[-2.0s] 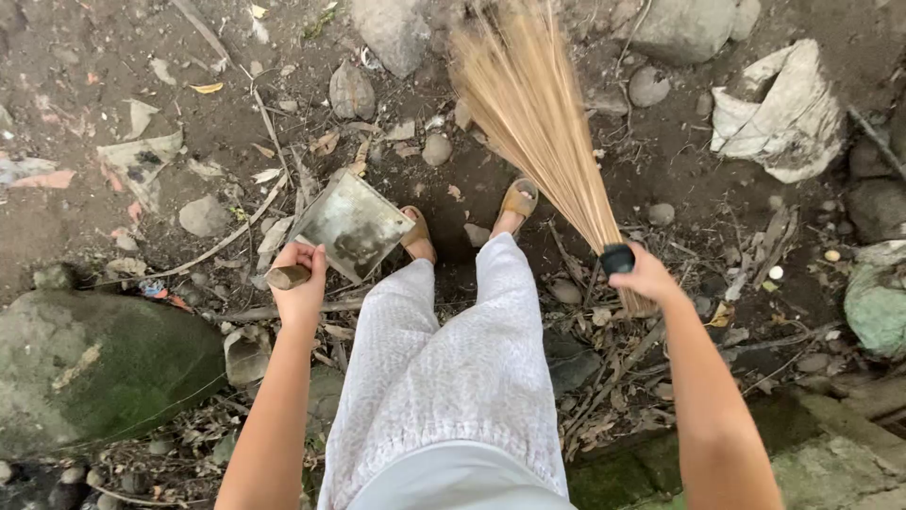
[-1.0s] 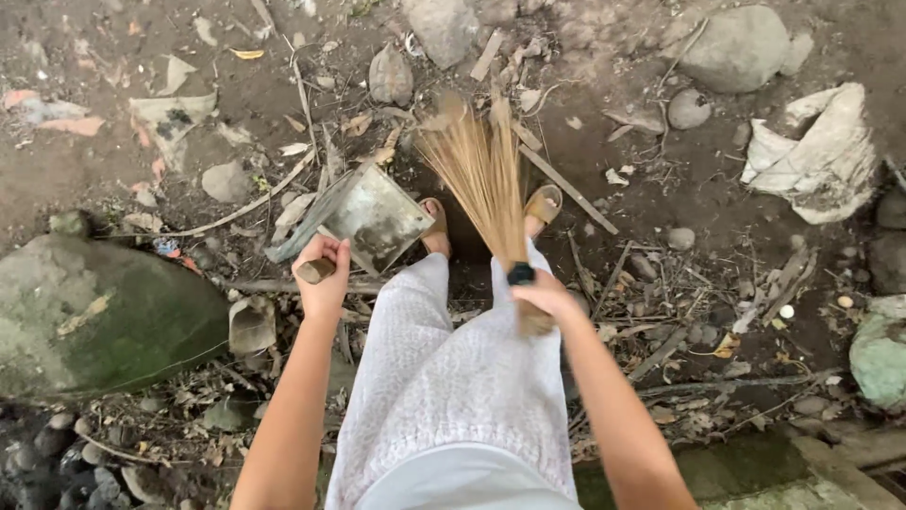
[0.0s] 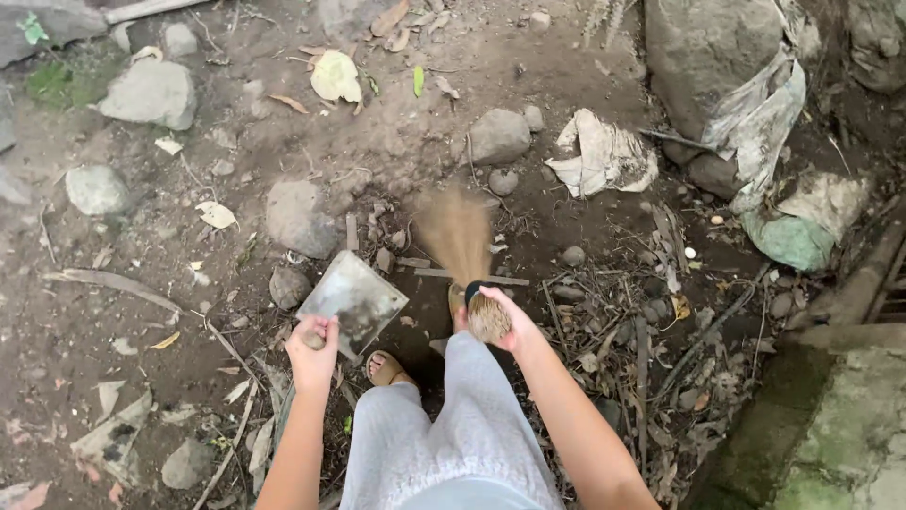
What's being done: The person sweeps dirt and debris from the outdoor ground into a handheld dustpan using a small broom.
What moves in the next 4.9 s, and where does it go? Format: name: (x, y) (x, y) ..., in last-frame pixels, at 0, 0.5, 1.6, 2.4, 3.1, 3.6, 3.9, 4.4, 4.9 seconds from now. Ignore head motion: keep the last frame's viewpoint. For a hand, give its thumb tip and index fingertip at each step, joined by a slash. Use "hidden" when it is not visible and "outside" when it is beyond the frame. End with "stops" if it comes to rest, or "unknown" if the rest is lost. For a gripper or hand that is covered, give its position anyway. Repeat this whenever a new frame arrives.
straw hand broom: (464, 258) (364, 315) (288, 378) (322, 434) (258, 401) (261, 415) (296, 450) outside outside
metal dustpan with wooden handle: (351, 303) (283, 364) (213, 472) outside outside outside outside outside outside
left hand: (335, 320)/(328, 327) (280, 387)/(273, 398) outside outside outside outside outside outside outside
right hand: (484, 288)/(470, 296) (346, 357)/(344, 364) (340, 404)/(344, 411) (358, 416)/(373, 413) (371, 393)/(366, 378) (360, 402)/(365, 385) (325, 421)/(338, 406) (310, 494)/(325, 482) outside

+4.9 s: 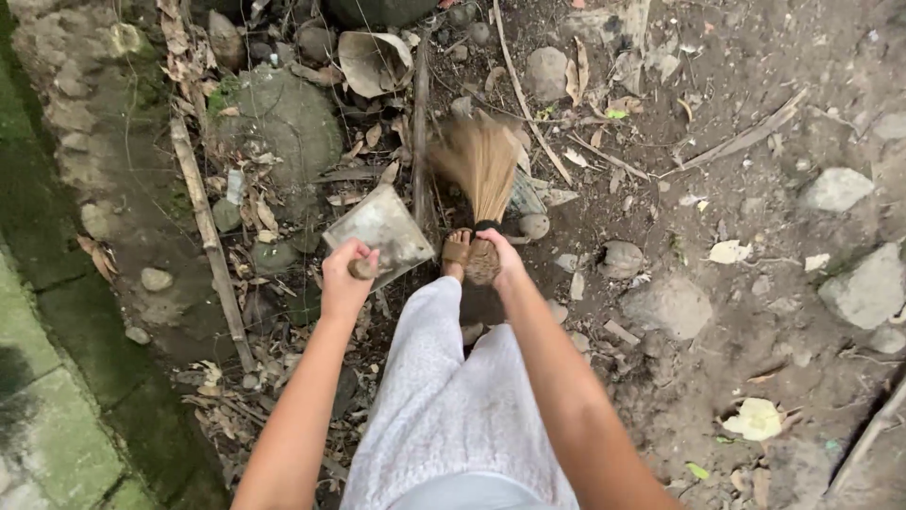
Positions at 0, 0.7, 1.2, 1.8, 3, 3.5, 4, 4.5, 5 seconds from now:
straw hand broom: (484, 191) (615, 180) (639, 140) (670, 191) outside outside outside outside outside
metal dustpan with wooden handle: (379, 238) (423, 191) (458, 173) (532, 220) outside outside outside outside outside
left hand: (378, 254)/(367, 257) (414, 222)/(405, 226) (450, 206)/(436, 206) (521, 227)/(509, 225) outside/(870, 497) outside outside outside outside
right hand: (475, 238)/(469, 241) (553, 292)/(555, 289) (587, 242)/(586, 241) (624, 275)/(612, 282) outside outside outside outside outside

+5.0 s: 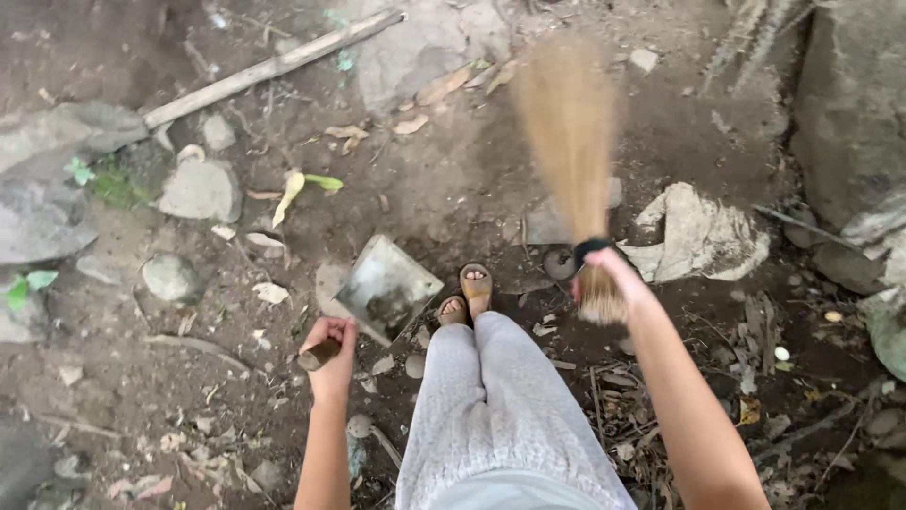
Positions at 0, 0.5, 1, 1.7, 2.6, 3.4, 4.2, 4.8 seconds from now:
straw hand broom: (580, 173) (398, 270) (670, 206) outside (663, 46) (700, 61) (385, 238) (456, 180)
metal dustpan with wooden handle: (385, 289) (373, 320) (460, 259) (680, 75) (674, 83) (635, 151) (395, 304) (368, 336)
large round yellow leaf: (289, 195) (303, 221) (308, 211) stops
left hand: (353, 322)/(347, 328) (346, 325)/(339, 332) (449, 244)/(434, 245) (669, 121)/(661, 129) (676, 131)/(668, 140) (624, 177)/(618, 187) (415, 319)/(408, 329) (379, 360)/(372, 370)
right hand: (589, 257)/(580, 263) (435, 320)/(435, 326) (656, 273)/(631, 278) (767, 20)/(745, 49) (692, 112)/(681, 126) (799, 125)/(779, 145) (477, 277)/(477, 287) (469, 233)/(475, 241)

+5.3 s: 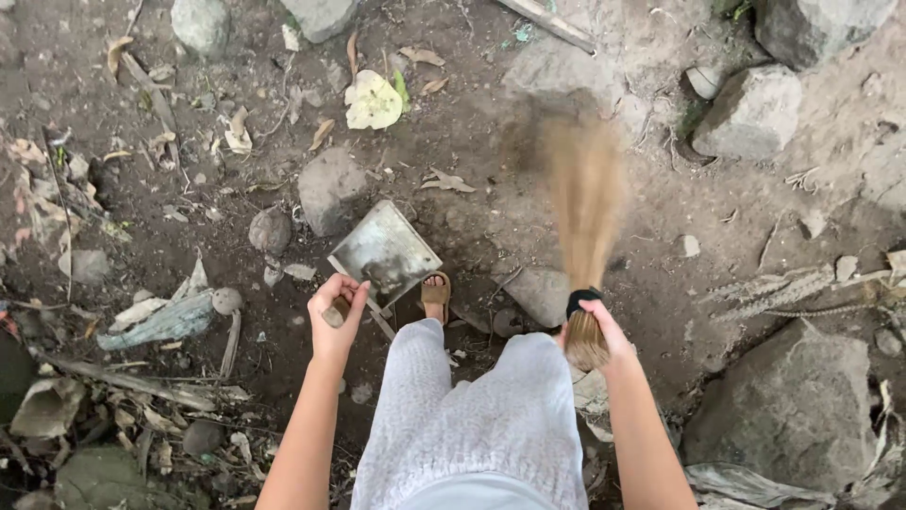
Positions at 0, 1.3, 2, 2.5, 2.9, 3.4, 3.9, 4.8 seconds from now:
straw hand broom: (585, 234) (681, 173) (819, 69) (884, 23) (710, 85) outside outside outside
metal dustpan with wooden handle: (384, 255) (446, 218) (630, 106) (740, 44) (732, 34) outside outside outside
left hand: (367, 283)/(356, 292) (435, 236)/(422, 239) (610, 127)/(599, 132) (717, 61)/(711, 63) (717, 57)/(709, 56) (629, 5)/(616, 15) outside outside
right hand: (576, 298)/(563, 312) (658, 252)/(647, 267) (811, 151)/(778, 164) outside/(901, 139) (746, 157)/(712, 167) (691, 53)/(668, 82) outside outside

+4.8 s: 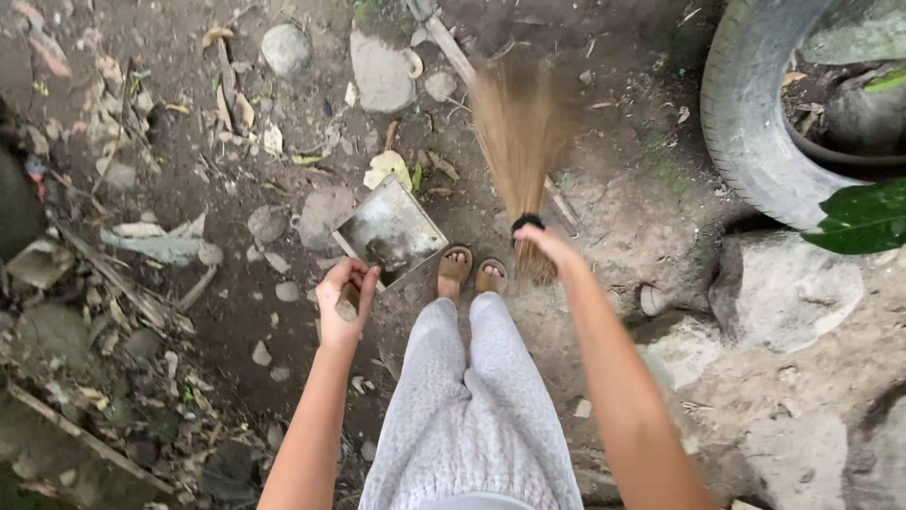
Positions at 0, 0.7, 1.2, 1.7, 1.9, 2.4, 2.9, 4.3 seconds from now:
straw hand broom: (522, 170) (453, 215) (443, 222) (430, 212) (441, 211) (413, 271) (294, 217) (341, 148)
metal dustpan with wooden handle: (389, 232) (381, 302) (351, 289) (323, 262) (311, 262) (263, 274) (235, 287) (243, 253)
left hand: (376, 269)/(366, 275) (345, 337)/(338, 346) (331, 316)/(324, 327) (308, 287)/(300, 297) (302, 289)/(292, 297) (257, 302)/(249, 311) (228, 317)/(223, 326) (241, 282)/(234, 289)
right hand: (518, 233)/(523, 236) (500, 287)/(494, 290) (510, 281)/(498, 307) (498, 268)/(491, 290) (459, 242)/(450, 257) (409, 278)/(403, 287) (334, 289)/(343, 291) (346, 190)/(352, 204)

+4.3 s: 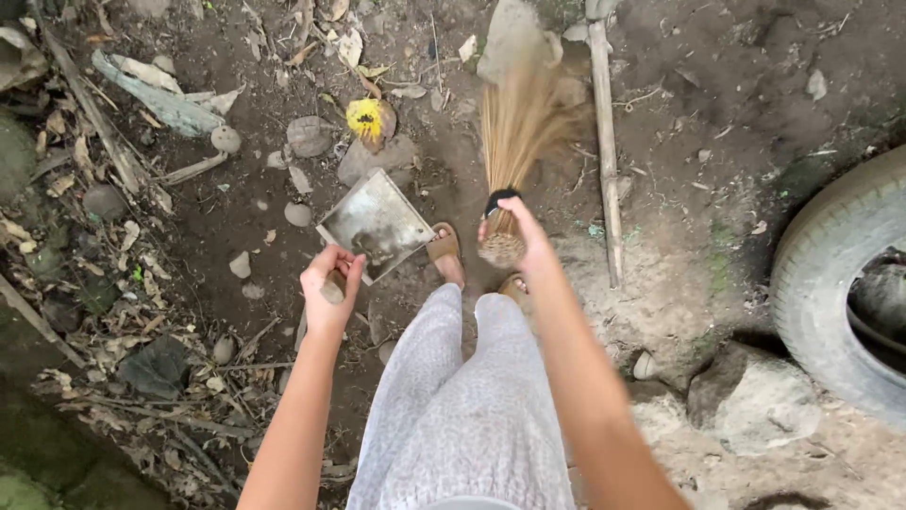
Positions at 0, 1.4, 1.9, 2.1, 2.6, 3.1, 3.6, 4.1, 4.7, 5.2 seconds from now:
straw hand broom: (515, 153) (418, 194) (380, 17) (411, 129) (338, 3) (319, 22) (306, 75) (317, 76) (251, 42) (247, 105)
metal dustpan with wooden handle: (374, 227) (311, 276) (350, 294) (336, 275) (280, 237) (204, 195) (189, 208) (204, 202) (182, 189) (140, 176)
large round yellow leaf: (368, 120) (368, 120) (368, 120) (368, 120) (368, 120) (302, 65) (266, 2) stops
left hand: (362, 257)/(352, 262) (329, 309)/(323, 315) (386, 309)/(379, 314) (377, 298)/(369, 302) (321, 265)/(310, 268) (232, 228)/(236, 237) (220, 234)/(205, 236) (227, 233)/(215, 233) (215, 228)/(200, 227) (169, 202)/(156, 205)
right hand: (503, 201)/(493, 212) (509, 260)/(517, 270) (425, 56)/(436, 76) (491, 163)/(502, 177) (380, 73)/(392, 84) (366, 63)/(386, 77) (328, 69)/(342, 76) (340, 58)/(355, 66) (273, 23)/(283, 25) (289, 100)/(306, 114)

